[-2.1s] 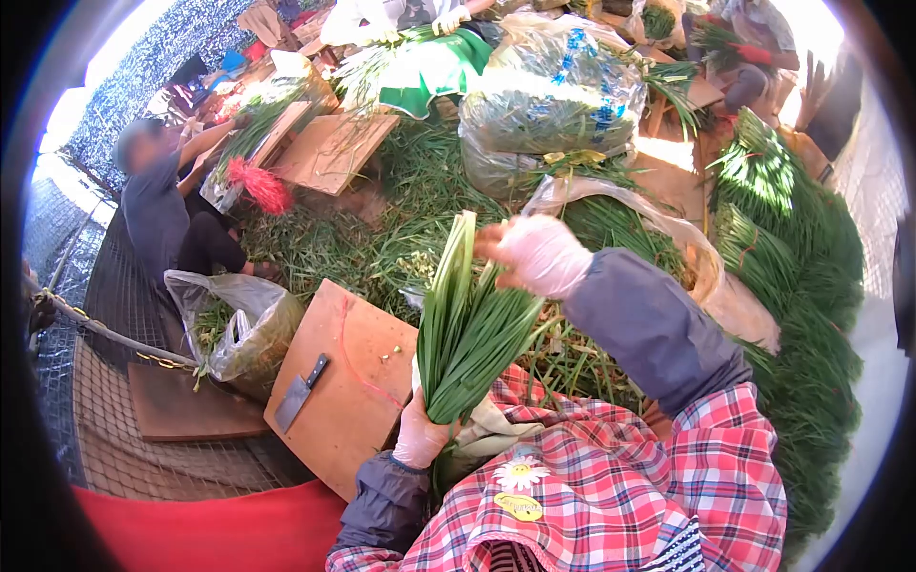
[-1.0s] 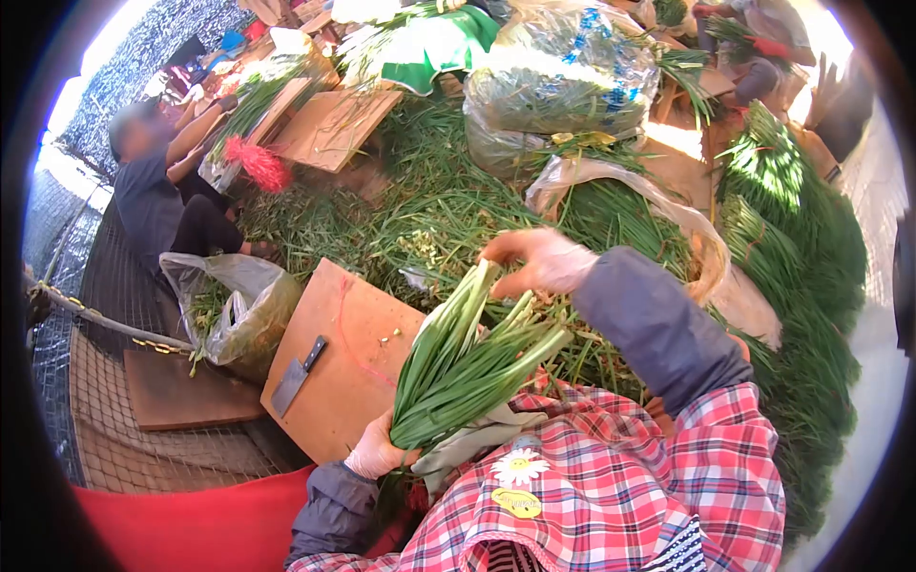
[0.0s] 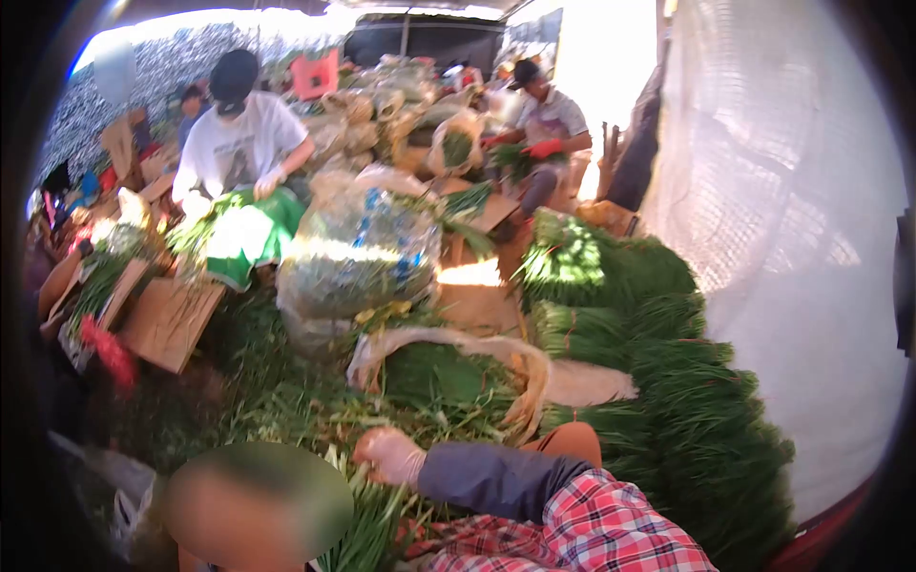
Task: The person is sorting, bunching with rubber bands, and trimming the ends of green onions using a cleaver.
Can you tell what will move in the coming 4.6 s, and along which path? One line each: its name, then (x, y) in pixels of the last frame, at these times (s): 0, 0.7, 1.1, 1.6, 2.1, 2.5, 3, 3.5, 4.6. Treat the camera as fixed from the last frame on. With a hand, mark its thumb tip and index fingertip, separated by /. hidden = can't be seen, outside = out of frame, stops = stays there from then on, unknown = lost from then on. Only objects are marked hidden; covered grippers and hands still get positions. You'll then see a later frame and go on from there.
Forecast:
bunch of green onions: (365, 526) (367, 522) (326, 538) (357, 536) (345, 551) (281, 526) (322, 503) (298, 502) (386, 505)
left hand: outside/(353, 569) outside/(360, 563) outside outside outside outside outside/(354, 556) (332, 563)/(332, 549) (321, 484)/(328, 461)
right hand: (370, 470)/(359, 456) (377, 396)/(384, 389) (482, 331)/(494, 325) (328, 441)/(327, 441) (449, 300)/(453, 299) (403, 510)/(384, 486) (339, 473)/(343, 449) (411, 493)/(404, 470) (411, 521)/(382, 513)

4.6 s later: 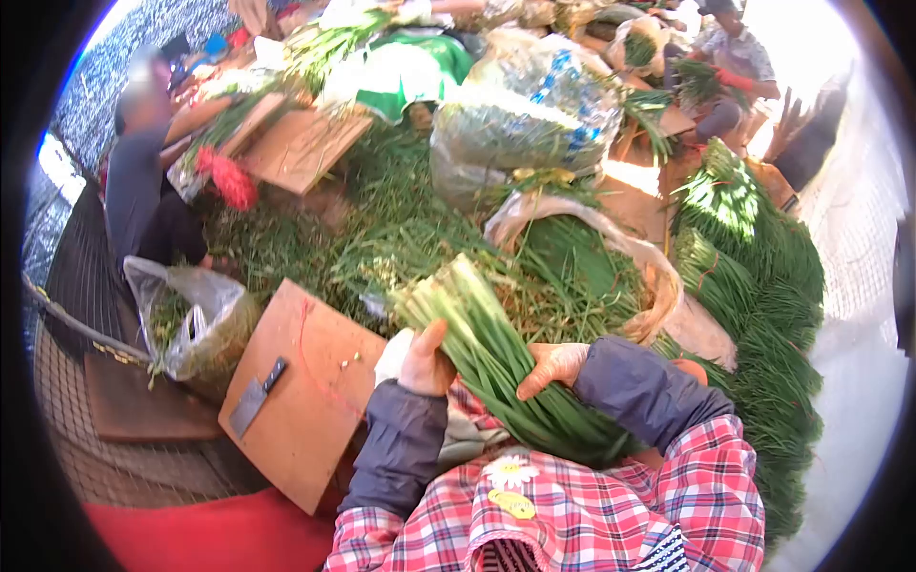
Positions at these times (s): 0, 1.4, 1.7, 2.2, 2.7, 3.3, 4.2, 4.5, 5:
bunch of green onions: (501, 369) (488, 403) (501, 403) (490, 401) (511, 409) (381, 262) (425, 271) (429, 277) (422, 283)
left hand: (442, 324)/(456, 301) (423, 349)/(480, 312) (407, 340)/(461, 319) (424, 341)/(474, 314) (469, 356)/(474, 328) (277, 237)/(265, 221) (271, 247)/(262, 227) (281, 250)/(276, 230) (266, 254)/(262, 237)
right hand: (520, 396)/(487, 377) (492, 241)/(489, 236) (461, 358)/(457, 341) (494, 260)/(502, 244) (407, 336)/(399, 334) (556, 317)/(552, 291) (529, 304)/(525, 288) (531, 278)/(521, 278) (514, 302)/(508, 302)

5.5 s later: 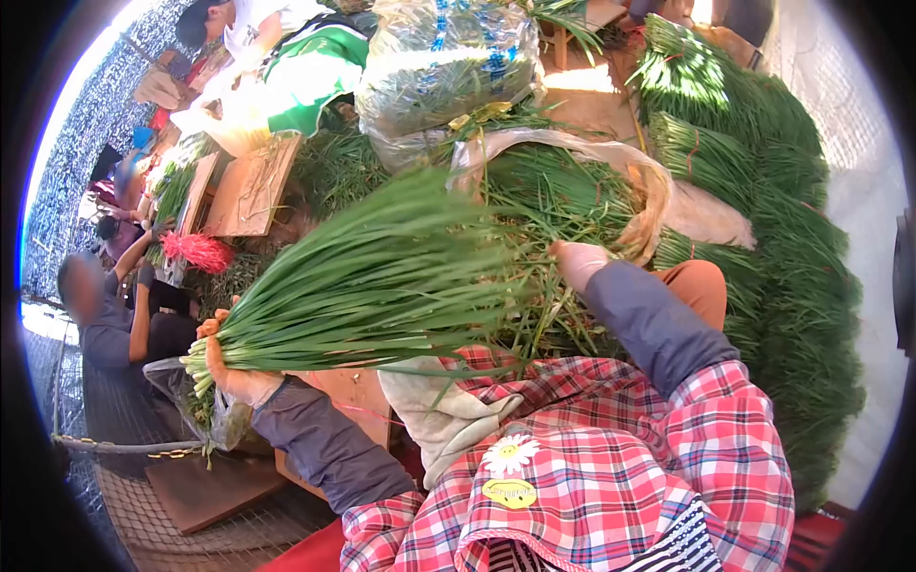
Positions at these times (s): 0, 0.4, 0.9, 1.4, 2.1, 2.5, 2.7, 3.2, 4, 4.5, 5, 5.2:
bunch of green onions: (358, 293) (306, 264) (382, 250) (381, 222) (423, 355) (432, 344) (428, 343) (431, 341) (424, 341) (269, 271) (292, 442) (312, 435)
left hand: (215, 342)/(205, 330) (275, 291)/(285, 262) (492, 385)/(523, 362) (446, 347)/(427, 310) (403, 462)/(380, 438) (407, 458)/(381, 435) (406, 457)/(381, 434) (404, 453)/(378, 434) (409, 456)/(387, 428) (379, 349)/(340, 349) (356, 398)/(336, 397) (359, 415)/(342, 409)
right hand: (558, 265)/(555, 252) (489, 339)/(427, 380) (447, 306)/(407, 329) (393, 313)/(385, 292) (520, 287)/(508, 285) (509, 243)/(477, 224) (492, 266)/(478, 256) (455, 243)/(426, 236) (540, 235)/(540, 216) (308, 377)/(302, 330) (317, 407)/(290, 396) (339, 398)/(299, 389)

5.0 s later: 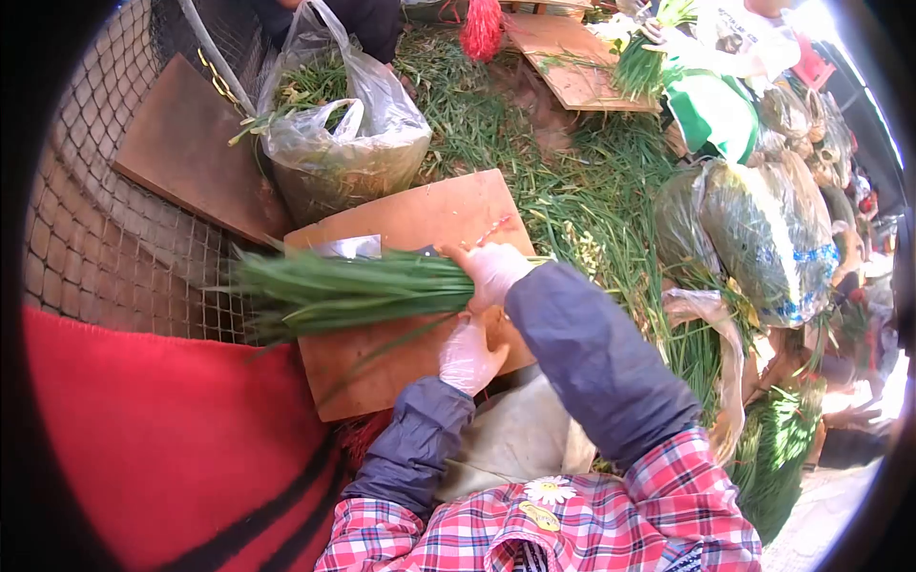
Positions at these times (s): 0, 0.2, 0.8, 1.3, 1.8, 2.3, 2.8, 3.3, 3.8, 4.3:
bunch of green onions: (386, 286) (394, 292) (412, 295) (427, 295) (440, 295) (425, 298) (435, 285) (441, 290) (452, 289) (453, 285)
left hand: (505, 347)/(485, 316) (477, 355)/(468, 327) (458, 339)/(464, 321) (431, 293)/(430, 264) (440, 298)/(433, 266) (439, 298)/(428, 265) (485, 267)/(481, 235) (485, 272)/(481, 243) (488, 266)/(485, 248) (484, 259)/(485, 246)
right hand: (478, 312)/(453, 254) (470, 309)/(451, 250) (514, 285)/(518, 269) (450, 367)/(453, 371) (573, 303)/(572, 301) (522, 304)/(524, 310) (550, 253)/(552, 239) (679, 261)/(682, 265) (665, 374)/(665, 375) (551, 251)/(550, 250)

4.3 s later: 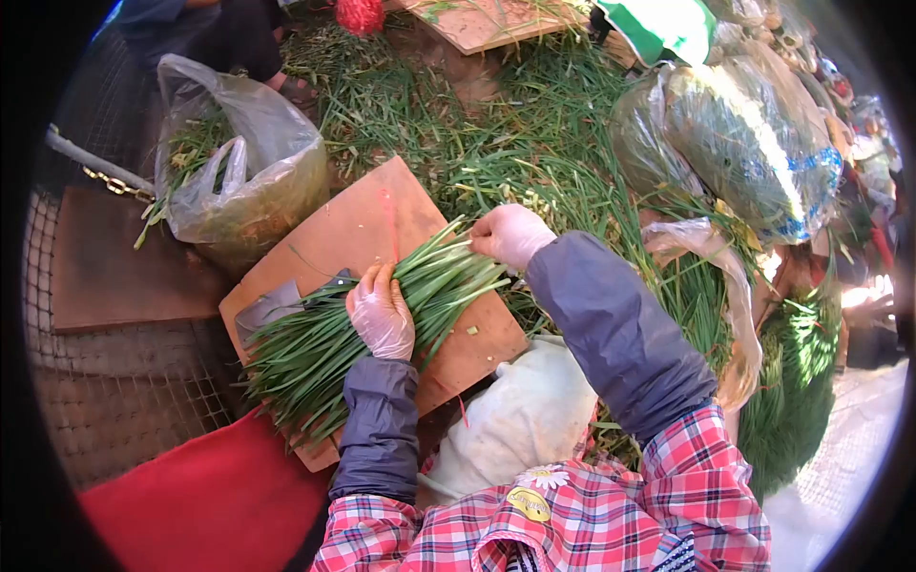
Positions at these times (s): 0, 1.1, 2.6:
bunch of green onions: (369, 322) hidden (604, 308)
translucent orange-stained plastic bag: (727, 260) (745, 358) (735, 344)
left hand: (394, 282)/(390, 267) (698, 295)/(719, 272) (668, 399)/(679, 383)
right hand: (470, 247)/(473, 241) (721, 379)/(734, 368) (699, 374)/(722, 354)

